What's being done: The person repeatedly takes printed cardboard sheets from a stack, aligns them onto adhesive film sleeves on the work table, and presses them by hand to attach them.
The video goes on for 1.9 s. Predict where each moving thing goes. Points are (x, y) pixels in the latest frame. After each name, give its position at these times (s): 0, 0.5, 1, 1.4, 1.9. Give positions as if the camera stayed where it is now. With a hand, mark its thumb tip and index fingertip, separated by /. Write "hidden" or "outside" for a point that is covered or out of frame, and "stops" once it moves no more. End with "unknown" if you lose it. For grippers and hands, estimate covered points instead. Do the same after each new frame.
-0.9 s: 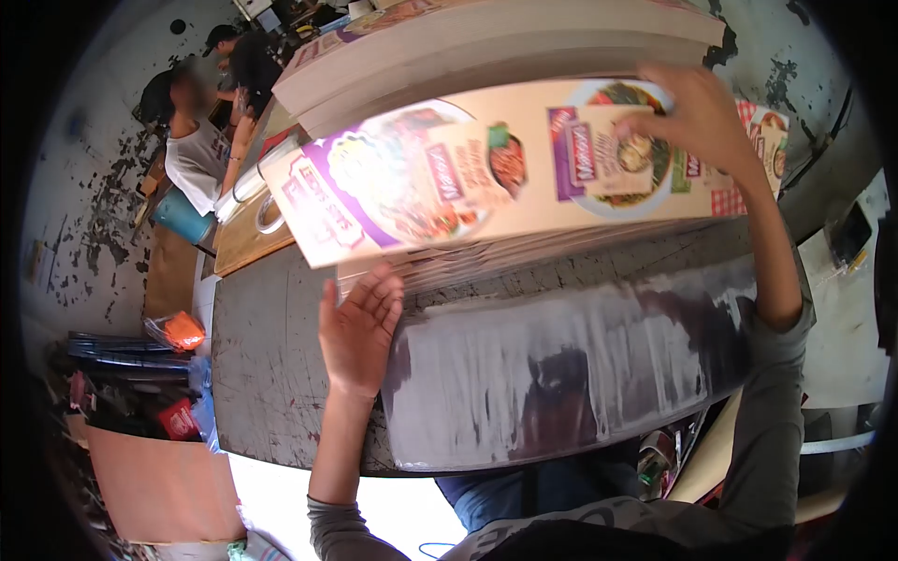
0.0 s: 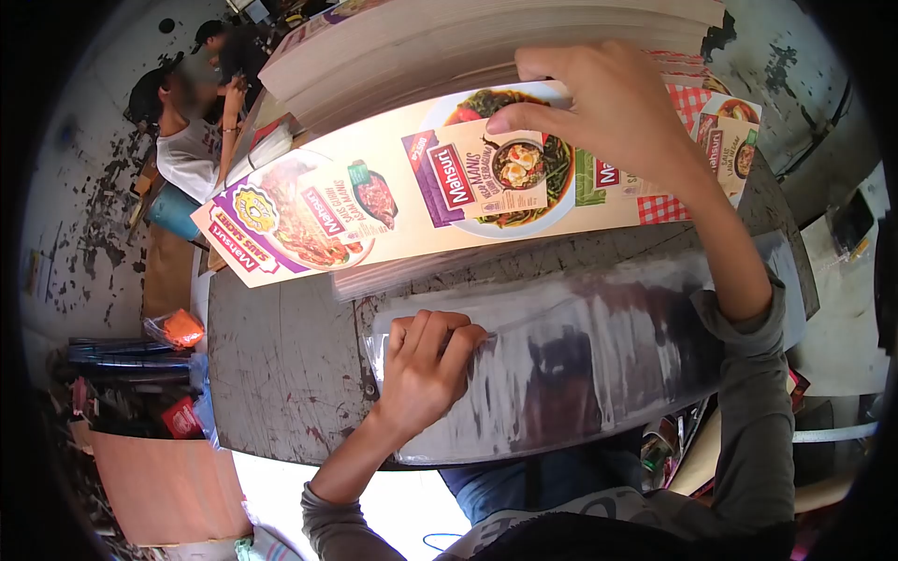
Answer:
printed Mahsuri cardboard sheet: (418, 184) (265, 191) (448, 242) (628, 239) (619, 243)
clear plastic film sleeve: (575, 358) (572, 362) (569, 381) (579, 374) (559, 377)
left hand: (466, 341)/(476, 335) (467, 349)/(477, 340) (466, 340)/(469, 331) (453, 332)/(446, 327) (374, 345)/(363, 316)
right hand: (497, 122)/(546, 92) (379, 106)/(436, 106) (539, 179)/(560, 173) (686, 186)/(698, 177) (685, 191)/(699, 180)

